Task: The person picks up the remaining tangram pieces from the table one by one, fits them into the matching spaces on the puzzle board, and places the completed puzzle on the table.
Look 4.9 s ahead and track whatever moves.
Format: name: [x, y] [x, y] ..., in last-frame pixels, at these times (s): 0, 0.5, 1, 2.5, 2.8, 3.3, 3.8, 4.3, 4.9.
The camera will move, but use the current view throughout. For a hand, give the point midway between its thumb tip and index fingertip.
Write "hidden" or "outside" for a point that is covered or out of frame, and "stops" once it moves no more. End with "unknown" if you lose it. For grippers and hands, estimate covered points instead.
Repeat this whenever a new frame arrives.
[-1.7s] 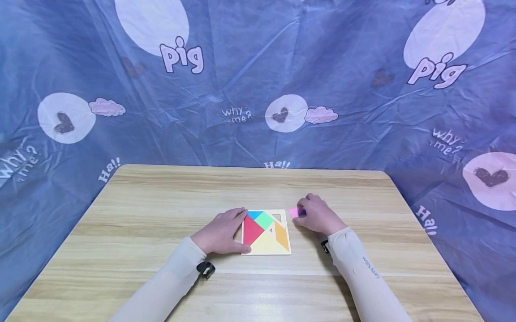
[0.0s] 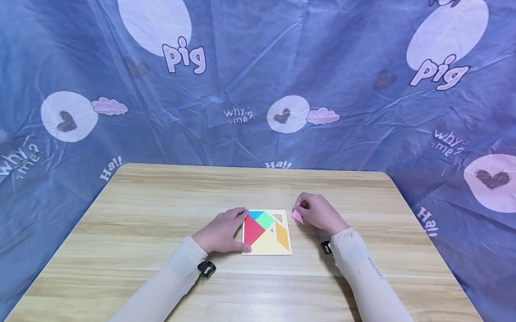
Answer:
small pink triangle tangram piece: [298, 216] [280, 217] [272, 228] stops
right hand: [303, 211] [288, 214] [280, 224] [284, 235] [281, 235] [293, 222] [317, 213] stops

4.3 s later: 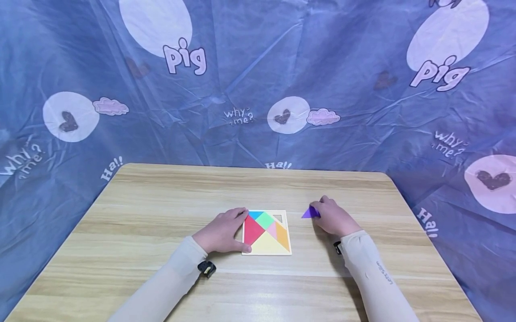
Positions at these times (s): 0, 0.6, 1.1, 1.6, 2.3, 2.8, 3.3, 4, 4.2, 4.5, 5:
purple triangle tangram piece: [311, 213] [312, 214] [311, 215] [308, 218] [287, 210] [279, 216] stops
right hand: [318, 214] [320, 216] [320, 217] [318, 214] [299, 212] [289, 215] stops

